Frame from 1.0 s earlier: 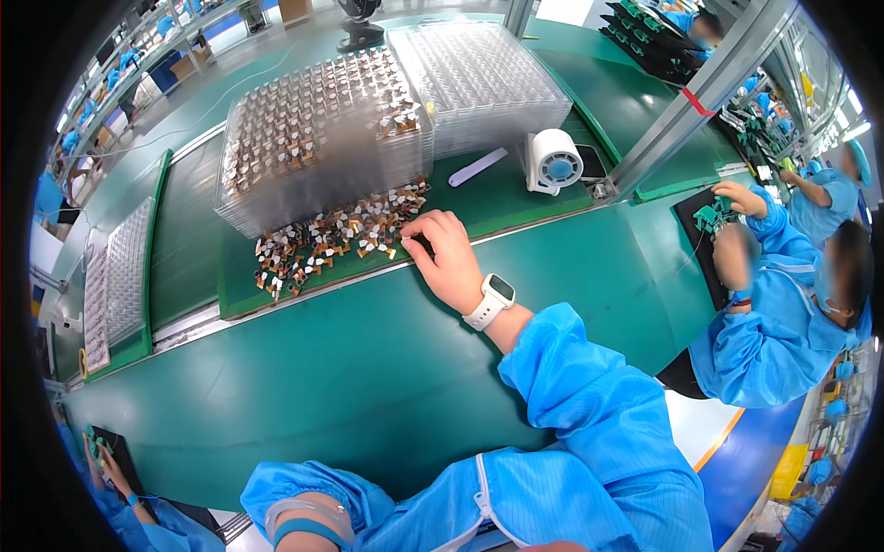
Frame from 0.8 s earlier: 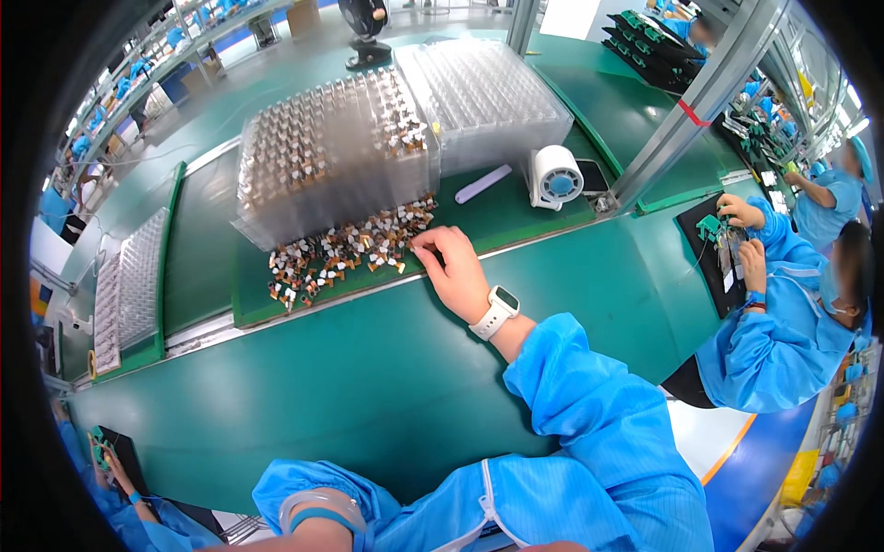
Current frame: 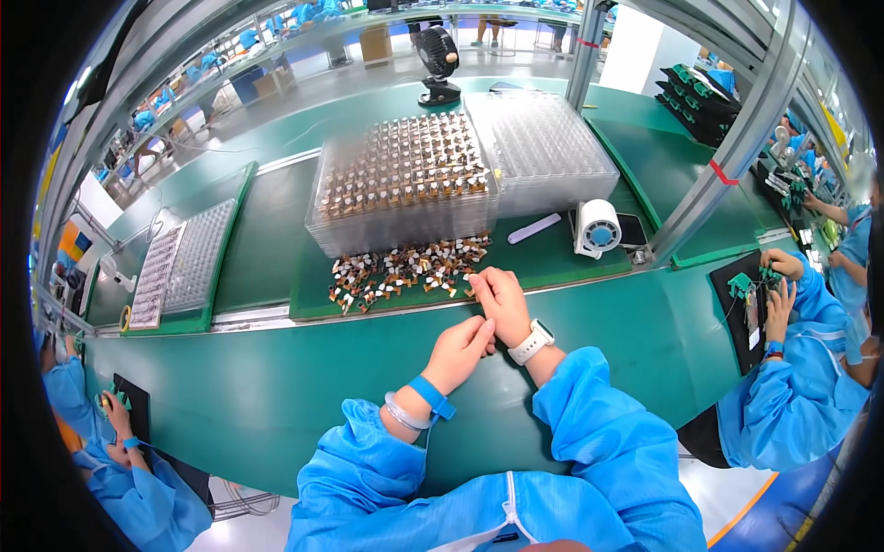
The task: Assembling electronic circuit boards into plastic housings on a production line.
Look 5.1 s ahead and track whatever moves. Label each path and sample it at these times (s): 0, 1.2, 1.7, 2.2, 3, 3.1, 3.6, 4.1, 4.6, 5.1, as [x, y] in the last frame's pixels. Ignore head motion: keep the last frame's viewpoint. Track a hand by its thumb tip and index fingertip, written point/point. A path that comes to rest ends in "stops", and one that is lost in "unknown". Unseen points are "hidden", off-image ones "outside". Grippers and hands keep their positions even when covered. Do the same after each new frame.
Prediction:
small white and copper flex component: [470, 293] [470, 293] [470, 293] [470, 293] [452, 293] stops
left hand: [490, 323]/[490, 342] [489, 324]/[490, 342] [489, 325]/[489, 342] [490, 325]/[490, 343] [453, 295]/[469, 314] [448, 294]/[462, 310] [461, 301]/[472, 313] [476, 312]/[481, 322] stops

